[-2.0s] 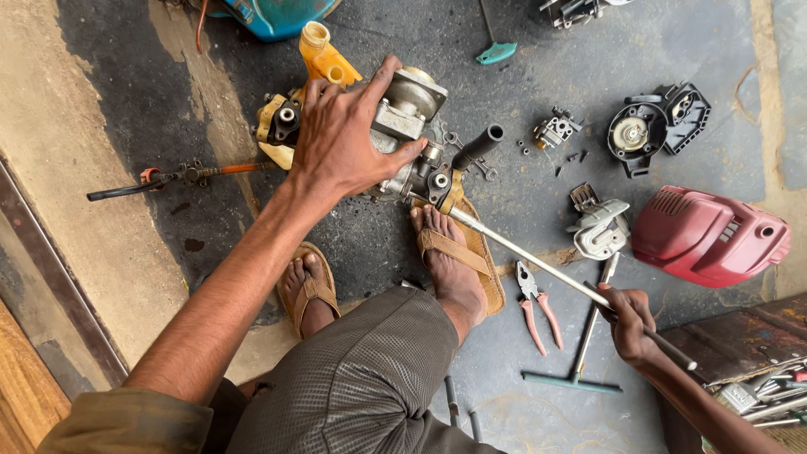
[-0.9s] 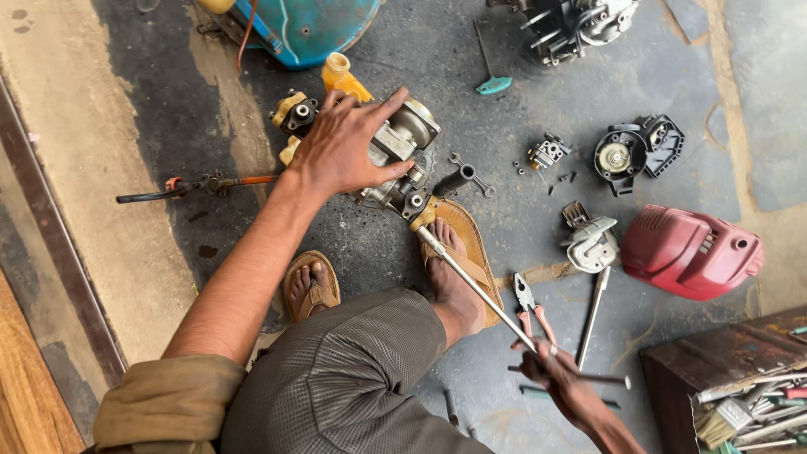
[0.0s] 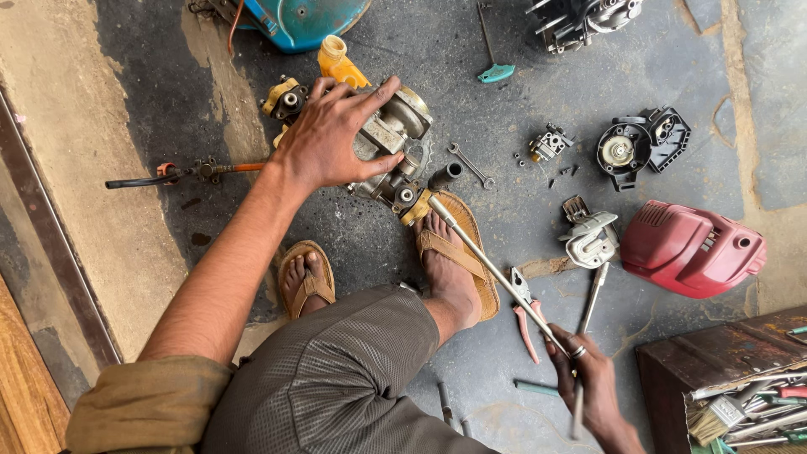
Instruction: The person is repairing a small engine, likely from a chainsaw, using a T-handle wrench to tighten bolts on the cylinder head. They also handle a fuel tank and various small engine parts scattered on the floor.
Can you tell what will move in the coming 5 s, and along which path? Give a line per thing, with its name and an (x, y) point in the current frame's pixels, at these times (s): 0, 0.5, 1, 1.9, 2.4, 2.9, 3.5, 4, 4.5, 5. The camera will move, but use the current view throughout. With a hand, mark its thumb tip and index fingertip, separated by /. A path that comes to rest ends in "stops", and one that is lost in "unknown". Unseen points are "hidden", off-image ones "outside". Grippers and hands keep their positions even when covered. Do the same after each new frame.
silver T-handle socket wrench: (502, 280) (503, 272) (494, 283) (457, 296) (501, 310) (493, 306) (500, 312) (498, 308) (500, 315) (496, 314)
metal engine pump assembly with brass fittings: (357, 141) (360, 140) (358, 141) (350, 134) (371, 144) (356, 176) (340, 180) (330, 181) stops
left hand: (398, 163)/(396, 76) (400, 161)/(398, 73) (397, 169)/(400, 78) (377, 155)/(390, 71) (339, 187)/(404, 182) (387, 247)/(407, 211) (292, 219)/(378, 172) (327, 253)/(378, 187) (405, 256)/(450, 233) (513, 376)/(535, 352)
right hand: (550, 345)/(547, 326) (560, 317)/(552, 346) (540, 317)/(544, 346) (497, 351)/(477, 360) (542, 368)/(521, 376) (542, 362)/(528, 369) (553, 372)/(546, 364) (561, 373)/(560, 354) (547, 371)/(549, 354) (549, 376)/(553, 363)

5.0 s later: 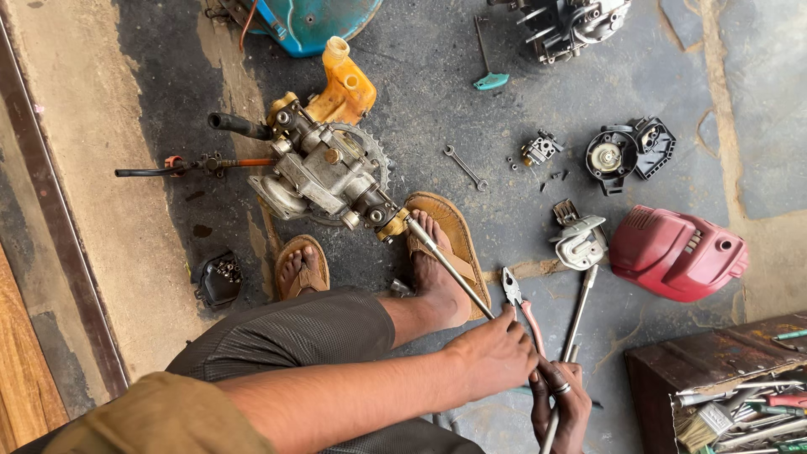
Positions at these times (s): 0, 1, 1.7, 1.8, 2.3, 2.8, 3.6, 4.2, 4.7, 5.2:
silver T-handle socket wrench: (482, 306) (484, 302) (473, 302) (474, 298) (477, 300) (478, 292) (490, 290) stops
left hand: (496, 365)/(518, 343) (498, 338)/(513, 340) (492, 339)/(496, 341) (493, 339)/(494, 340) (490, 328)/(490, 332) (497, 322)/(498, 325) (496, 310)/(496, 316) (494, 311)/(496, 316) (496, 311)/(501, 315) (490, 308)/(496, 312)
right hand: (534, 370)/(537, 357) (568, 379)/(584, 342) (529, 390)/(532, 359) (525, 390)/(525, 366) (593, 377)/(557, 373) (558, 381)/(571, 353) (559, 379)/(556, 373) (570, 384)/(579, 370) (574, 390)/(586, 376) (567, 392)/(573, 370)

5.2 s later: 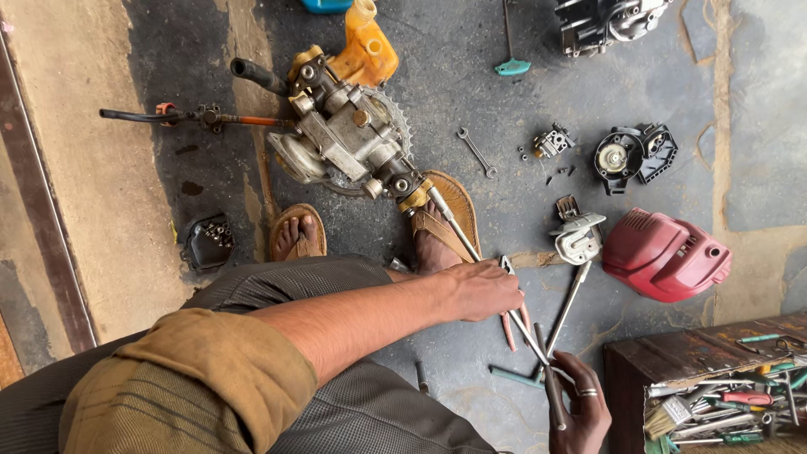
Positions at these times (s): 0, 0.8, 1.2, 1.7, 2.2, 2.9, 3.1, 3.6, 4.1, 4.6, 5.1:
silver T-handle socket wrench: (489, 276) (488, 266) (496, 270) (497, 265) (507, 253) (516, 255) (517, 255) (521, 234) (520, 224) (519, 232) (521, 230)
left hand: (487, 293)/(492, 298) (495, 291)/(496, 292) (517, 211)/(518, 180) (403, 149)/(382, 92) (400, 148)/(378, 87) (404, 147)/(382, 91) (402, 142)/(380, 87) (398, 140)/(375, 85) (396, 136)/(369, 82) stops
right hand: (552, 378)/(560, 358) (520, 355)/(549, 334) (528, 333)/(541, 329) (567, 307)/(551, 311) (566, 291)/(568, 287) (578, 315)/(578, 312) (572, 295)/(571, 322) (591, 272)/(628, 282) (596, 263)/(602, 261) (577, 290)/(597, 275) (605, 260)/(604, 292)

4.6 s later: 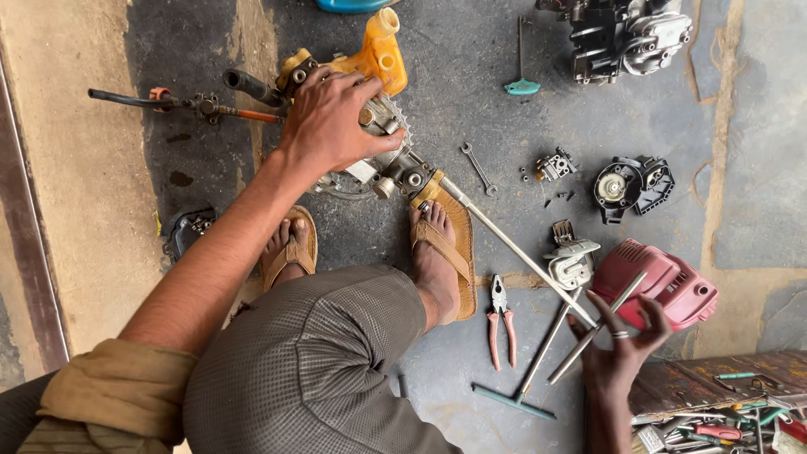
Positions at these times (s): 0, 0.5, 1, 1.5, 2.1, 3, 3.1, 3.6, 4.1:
silver T-handle socket wrench: (520, 253) (518, 249) (507, 254) (496, 270) (481, 288) (507, 280) (509, 275) (506, 264) (501, 280)
metal engine pump assembly with brass fittings: (353, 130) (353, 131) (353, 129) (347, 133) (350, 132) (339, 152) (329, 143) stops
left hand: (401, 141)/(378, 81) (403, 140)/(382, 82) (401, 144)/(378, 84) (394, 145)/(375, 87) (398, 143)/(377, 84) (404, 158)/(414, 74) (451, 205)/(480, 149) (552, 323)/(546, 314) (528, 323)/(532, 323)
right hand: (573, 318)/(594, 306) (598, 287)/(594, 318) (552, 301)/(542, 306) (542, 335)/(524, 338) (527, 361)/(516, 353) (617, 354)/(625, 340) (612, 343)/(617, 323) (564, 351)/(558, 345) (614, 350)/(598, 332)

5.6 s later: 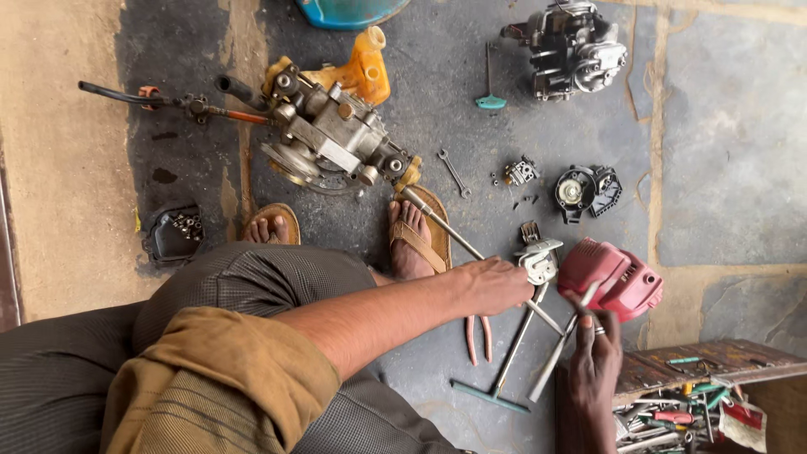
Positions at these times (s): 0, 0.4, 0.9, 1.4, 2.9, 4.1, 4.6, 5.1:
silver T-handle socket wrench: (487, 264) (482, 264) (490, 263) (487, 259) (482, 257) (487, 246) (473, 254) (480, 247)
left hand: (510, 300)/(506, 296) (507, 293)/(506, 291) (510, 292)/(512, 292) (506, 293)/(506, 290) (394, 118)/(369, 99) (387, 108)/(361, 106) (390, 102)/(367, 97) (388, 102)/(364, 100)
right hand: (588, 319)/(574, 299) (546, 343)/(523, 338) (559, 359)/(576, 341) (583, 320)/(555, 335) (546, 279)/(534, 308) (551, 300)/(556, 280) (544, 274)/(536, 291) (522, 278)/(535, 282)

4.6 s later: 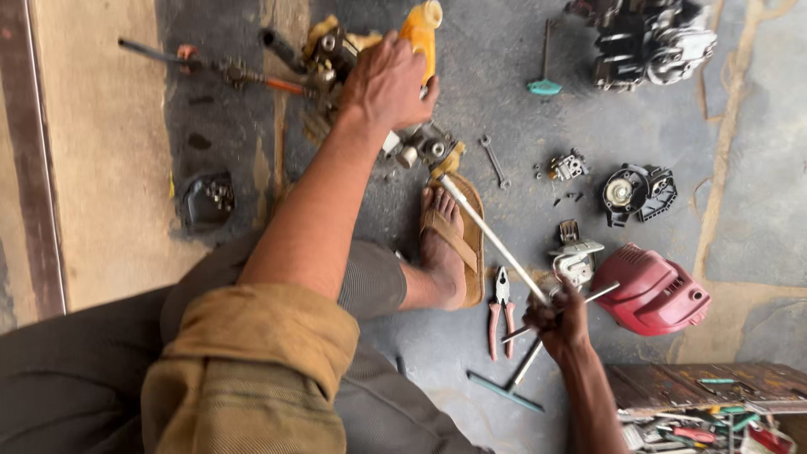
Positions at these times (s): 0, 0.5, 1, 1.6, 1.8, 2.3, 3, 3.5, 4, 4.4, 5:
silver T-handle socket wrench: (499, 246) (508, 241) (517, 245) (520, 244) (514, 241) (519, 246) (517, 232) (529, 242) (519, 245) (514, 236) (498, 241)
left hand: (434, 76)/(409, 68) (433, 76)/(406, 71) (429, 77)/(404, 70) (424, 81)/(407, 67) (424, 83)/(410, 63) (416, 86)/(403, 61) (417, 85)/(404, 61) (411, 84)/(397, 65) (410, 78)/(395, 66) stops
right hand: (572, 278)/(560, 293) (548, 280)/(561, 284) (588, 321)/(603, 296) (573, 296)/(583, 301) (578, 286)/(571, 301) (590, 287)/(602, 301) (592, 267)/(593, 271) (606, 309)/(619, 303) (584, 291)/(593, 295) (592, 273)/(588, 297) (563, 278)/(560, 303)

